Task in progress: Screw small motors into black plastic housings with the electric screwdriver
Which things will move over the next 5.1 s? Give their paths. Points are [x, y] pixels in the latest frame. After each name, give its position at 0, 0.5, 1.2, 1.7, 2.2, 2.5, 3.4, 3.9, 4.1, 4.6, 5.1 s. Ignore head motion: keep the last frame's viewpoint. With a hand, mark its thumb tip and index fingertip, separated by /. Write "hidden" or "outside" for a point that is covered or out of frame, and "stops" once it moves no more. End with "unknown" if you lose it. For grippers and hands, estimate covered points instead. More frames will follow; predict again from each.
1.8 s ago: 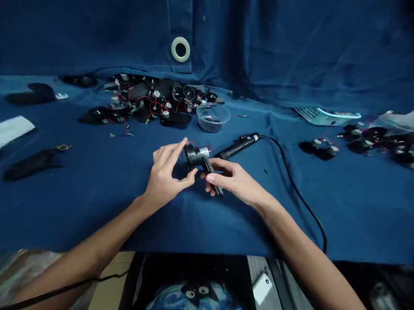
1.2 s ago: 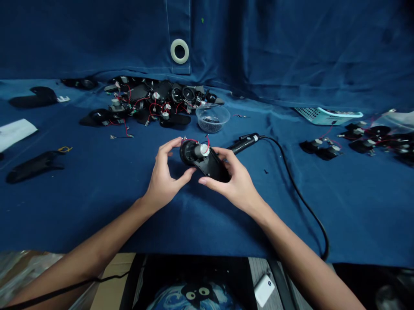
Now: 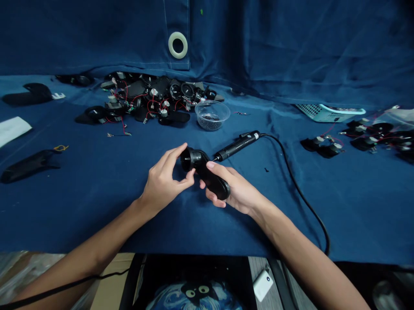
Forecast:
black plastic housing with fitted motor: [206, 171] [204, 170] [205, 171] [205, 171] [202, 170] [200, 164] [145, 72] [143, 76] stops
small motor on round black mount with red wires: [312, 143] [312, 143] [312, 143] [312, 143] [312, 143] [312, 143] [312, 143] [315, 142] [311, 144] [317, 142] [290, 154]
left hand: [190, 169]/[190, 146] [192, 169]/[189, 145] [193, 168]/[190, 146] [193, 169]/[190, 145] [197, 180]/[199, 142] [190, 170]/[199, 148] [146, 83]/[137, 71] [127, 72]/[126, 69] [134, 107]/[142, 110] [154, 141]/[159, 142] [156, 141]/[160, 143]
right hand: [208, 160]/[204, 179] [204, 164]/[199, 175] [209, 159]/[203, 175] [208, 160]/[202, 175] [203, 183]/[201, 154] [202, 180]/[205, 146] [297, 145]/[299, 141] [305, 143]/[311, 138] [301, 142]/[314, 135] [312, 138]/[319, 132] unknown

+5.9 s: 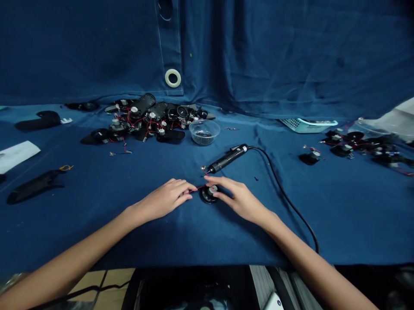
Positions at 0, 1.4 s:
small motor on round black mount with red wires: [210, 193] [200, 193]
left hand: [192, 198]/[199, 191] [175, 176]/[178, 179]
right hand: [216, 194]/[204, 178] [205, 203]/[205, 189]

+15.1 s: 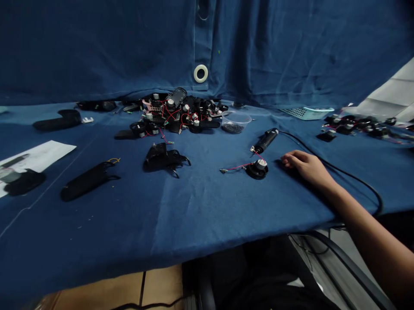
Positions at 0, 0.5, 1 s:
right hand: [283, 156]/[281, 160] [286, 156]/[283, 159] [294, 157]/[290, 160]

